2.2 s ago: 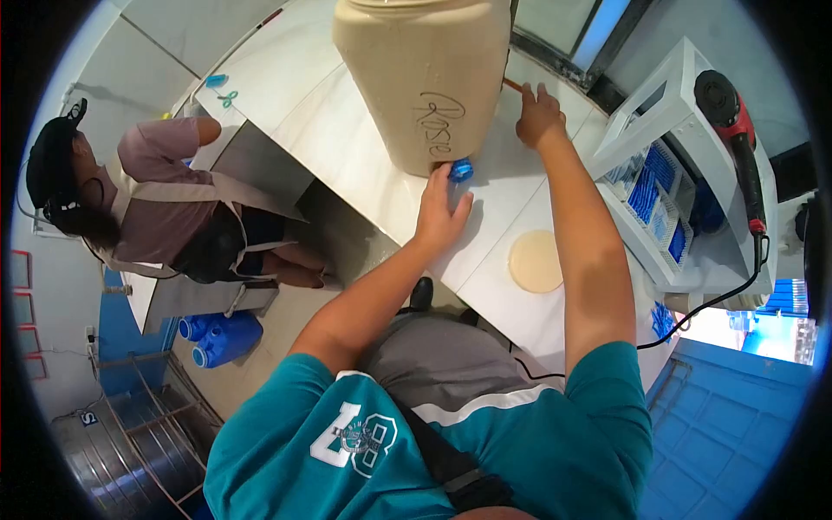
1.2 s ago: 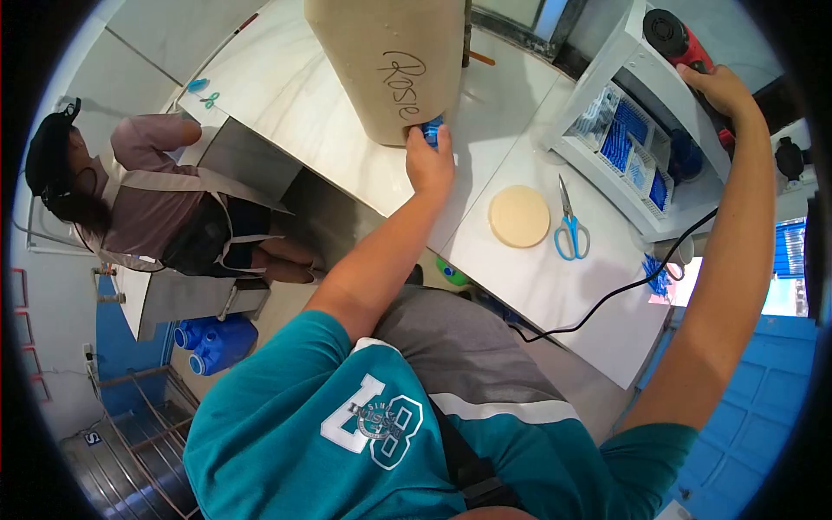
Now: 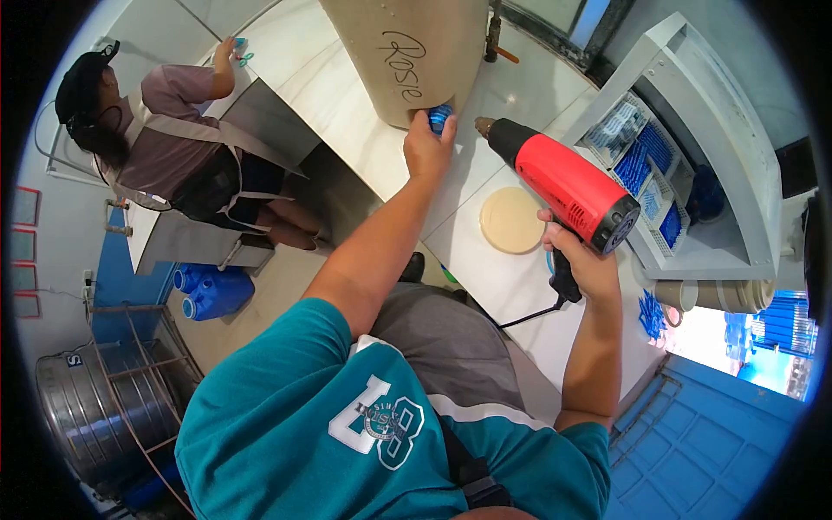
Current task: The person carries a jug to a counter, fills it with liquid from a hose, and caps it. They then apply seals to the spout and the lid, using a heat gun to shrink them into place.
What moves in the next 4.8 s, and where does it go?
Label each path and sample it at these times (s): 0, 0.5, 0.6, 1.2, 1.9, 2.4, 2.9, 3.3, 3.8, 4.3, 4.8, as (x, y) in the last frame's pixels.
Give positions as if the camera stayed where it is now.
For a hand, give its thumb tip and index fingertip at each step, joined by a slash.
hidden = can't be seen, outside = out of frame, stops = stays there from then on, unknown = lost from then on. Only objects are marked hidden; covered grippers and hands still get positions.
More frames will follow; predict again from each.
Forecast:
red and black heat gun: (567, 188) (569, 191) (566, 188) (559, 182) (545, 173) (543, 170) (541, 168) (552, 174) (550, 183) (544, 178) (549, 151)
left hand: (454, 118)/(433, 118) (452, 115)/(432, 112) (453, 115)/(432, 114) (456, 131)/(428, 117) (449, 126)/(429, 114) (449, 126)/(432, 114) (449, 125)/(434, 113) (446, 134)/(429, 117) (437, 143)/(427, 116) stops
right hand: (551, 231)/(553, 201) (555, 232)/(556, 205) (552, 229)/(553, 202) (548, 223)/(547, 197) (534, 214)/(532, 191) (530, 212)/(529, 189) (531, 208)/(528, 187) (541, 211)/(537, 192) (544, 220)/(537, 206) (542, 214)/(532, 204) (544, 184)/(535, 177)

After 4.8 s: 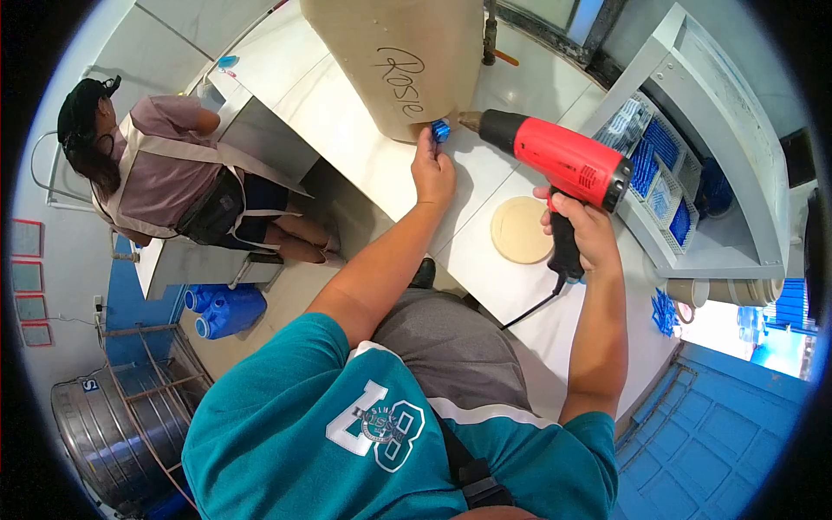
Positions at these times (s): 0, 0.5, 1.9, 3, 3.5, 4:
red and black heat gun: (559, 161) (559, 186) (735, 89) (731, 80) stops
round cream jug lid: (523, 230) (523, 230) (523, 230) outside outside outside
left hand: (438, 155)/(426, 127) (436, 151)/(427, 124) (330, 84)/(340, 71) outside outside outside
right hand: (555, 197)/(546, 188) (552, 221)/(540, 211) (731, 92)/(749, 95) (533, 12)/outside (624, 125)/(630, 119) (618, 131)/(621, 127)

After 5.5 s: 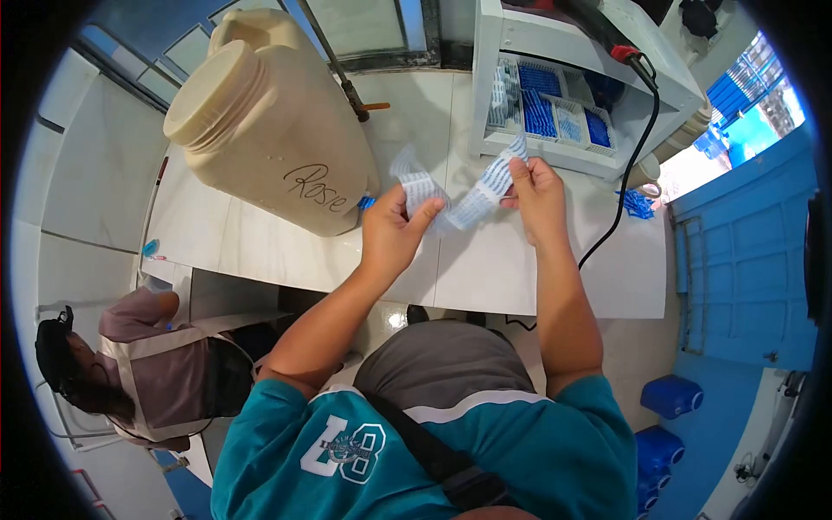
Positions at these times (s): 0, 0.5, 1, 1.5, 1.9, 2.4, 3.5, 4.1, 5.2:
clear printed shrink band: (419, 190) (395, 262) (343, 293) (359, 249) (379, 231) (365, 251) (189, 95) (191, 115) (221, 111)
clear printed shrink band: (491, 186) (501, 91) (503, 106) hidden hidden hidden hidden hidden hidden
left hand: (442, 199)/(431, 192) (412, 268)/(382, 278) (356, 292)/(345, 292) (376, 267)/(369, 257) (394, 246)/(390, 232) (336, 333)/(273, 151) (156, 132)/(163, 108) (168, 131)/(167, 113) (184, 121)/(145, 87)
right hand: (510, 158)/(507, 174) (491, 71)/(507, 74) (495, 87)/(505, 83) (497, 98)/(503, 85) (412, 188)/(417, 207) (366, 241)/(389, 210) (174, 71)/(205, 65) (198, 94)/(215, 71) (260, 116)/(282, 15)

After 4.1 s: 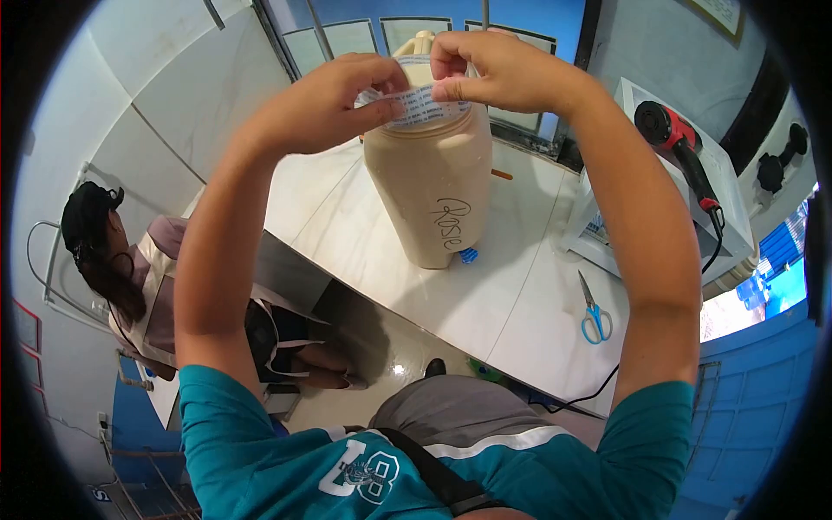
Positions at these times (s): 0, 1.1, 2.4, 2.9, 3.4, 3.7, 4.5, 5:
red and black heat gun: (675, 135) (675, 135) (679, 199) (642, 247) (636, 248) (637, 249) (642, 254) (633, 252)
clear printed shrink band: (419, 107) (428, 118) stops
left hand: (395, 105)/(397, 89) (411, 107)/(353, 48) (417, 128)/(464, 63) unknown
right hand: (437, 96)/(449, 86) (466, 144)/(500, 72) (673, 259)/(670, 221) (627, 308)/(631, 266) (636, 295)/(626, 270) (621, 306)/(619, 271) (624, 311)/(628, 278) (618, 310)/(615, 267)

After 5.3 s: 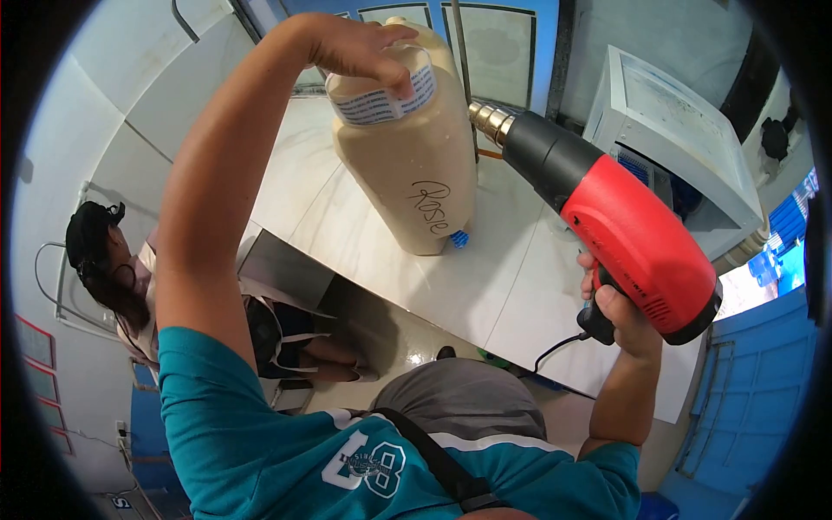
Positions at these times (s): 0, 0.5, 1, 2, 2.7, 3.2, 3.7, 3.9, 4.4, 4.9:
red and black heat gun: (616, 224) (618, 228) (619, 236) (610, 240) (598, 228) (568, 244) (519, 268) (543, 246) (578, 198) (581, 219)
left hand: (394, 97)/(408, 37) (387, 108)/(408, 36) (394, 96)/(411, 24) (390, 98)/(416, 38) (397, 99)/(425, 42) (398, 83)/(413, 28) (418, 72)/(420, 28) unknown
right hand: (595, 284)/(593, 255) (599, 294)/(596, 257) (602, 300)/(600, 262) (594, 302)/(595, 261) (585, 296)/(582, 250) (555, 296)/(562, 254) (533, 304)/(550, 262) (533, 296)/(545, 260) (559, 252)/(572, 216) (557, 276)/(561, 243)

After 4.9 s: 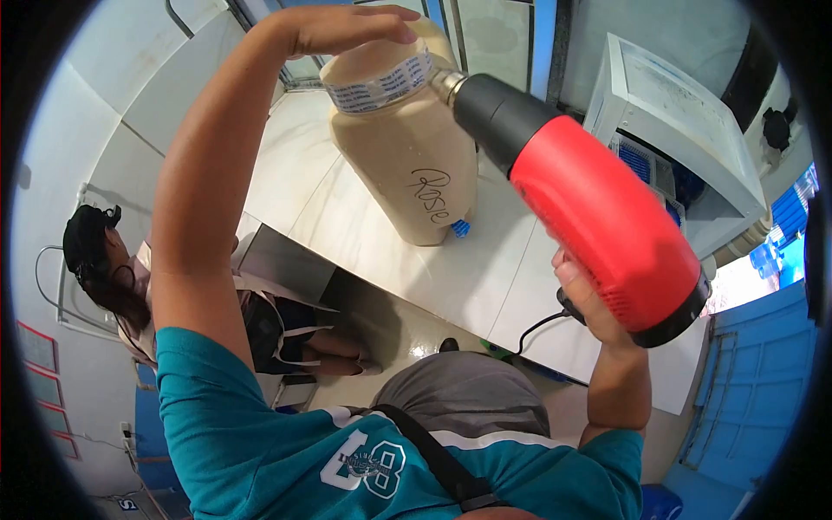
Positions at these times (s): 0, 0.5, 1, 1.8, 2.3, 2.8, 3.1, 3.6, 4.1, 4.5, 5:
red and black heat gun: (585, 205) (588, 183) (585, 190) (601, 207) (599, 189) (594, 212) (541, 232) (579, 198) (565, 226) (541, 248) (521, 258)
left hand: (404, 42)/(408, 14) (395, 54)/(406, 11) (389, 70)/(420, 17) (403, 67)/(408, 19) (413, 45)/(405, 24) (408, 58)/(408, 22) (418, 43)/(374, 11) (427, 34)/(393, 4) (427, 55)/(400, 25) (434, 75)/(424, 26) (424, 36)/(413, 29)
right hand: (561, 265)/(565, 230) (561, 239)/(570, 208) (578, 249)/(575, 216) (581, 271)/(583, 238) (569, 262)/(575, 225) (578, 272)/(584, 242) (567, 280)/(565, 255) (555, 260)/(569, 224) (563, 271)/(578, 241) (562, 279)/(576, 248) (592, 291)/(589, 269)

